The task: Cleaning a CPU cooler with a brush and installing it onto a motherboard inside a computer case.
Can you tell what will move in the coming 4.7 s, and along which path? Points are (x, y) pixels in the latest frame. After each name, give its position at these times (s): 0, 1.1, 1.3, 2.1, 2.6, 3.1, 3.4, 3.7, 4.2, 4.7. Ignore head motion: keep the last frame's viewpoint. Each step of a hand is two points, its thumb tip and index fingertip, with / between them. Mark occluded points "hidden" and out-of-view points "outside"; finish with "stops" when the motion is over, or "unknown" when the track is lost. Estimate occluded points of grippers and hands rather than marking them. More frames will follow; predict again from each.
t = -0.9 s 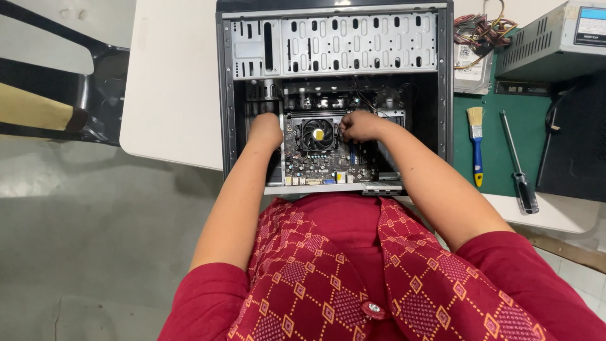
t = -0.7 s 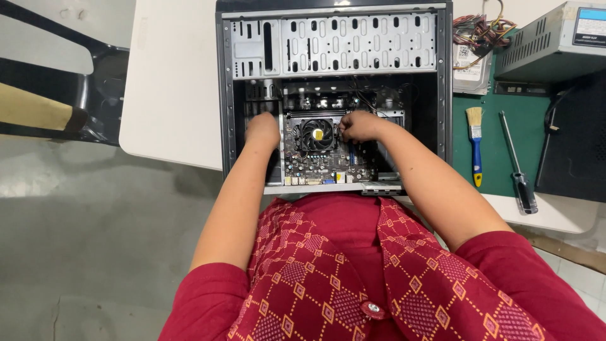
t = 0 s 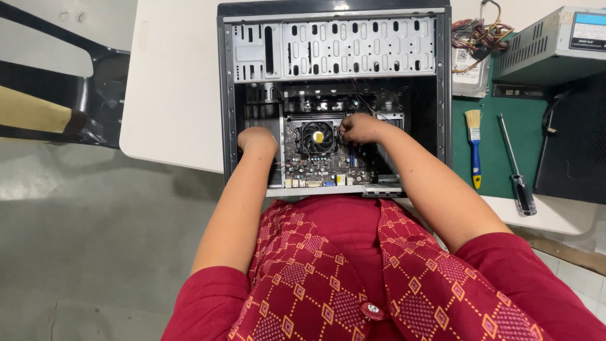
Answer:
left hand: (260, 153)/(261, 148) (276, 130)/(279, 131) (276, 130)/(279, 130) (283, 133)/(284, 131) (283, 129)/(286, 131) (284, 129)/(286, 134) (285, 131)/(286, 133) (289, 134)/(288, 132) (292, 135)/(288, 130) (308, 128)/(300, 130)

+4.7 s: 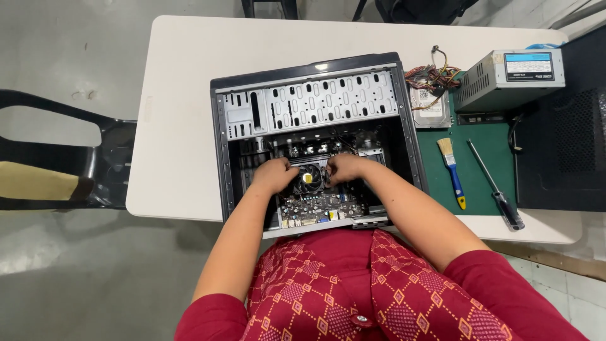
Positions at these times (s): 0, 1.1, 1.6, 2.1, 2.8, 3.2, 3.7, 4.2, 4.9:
left hand: (296, 172)/(289, 174) (301, 175)/(290, 169) (307, 188)/(297, 163) (314, 178)/(300, 167) (303, 163)/(295, 167) (284, 172)/(279, 174) (292, 183)/(282, 186) (292, 180)/(284, 184) (291, 176)/(284, 183)
right hand: (329, 188)/(331, 178) (318, 183)/(330, 177) (319, 184)/(329, 176) (337, 170)/(333, 170) (330, 174)/(333, 173) (329, 178)/(332, 179) (330, 182)/(331, 182) (325, 195)/(331, 178) (318, 177)/(327, 173)

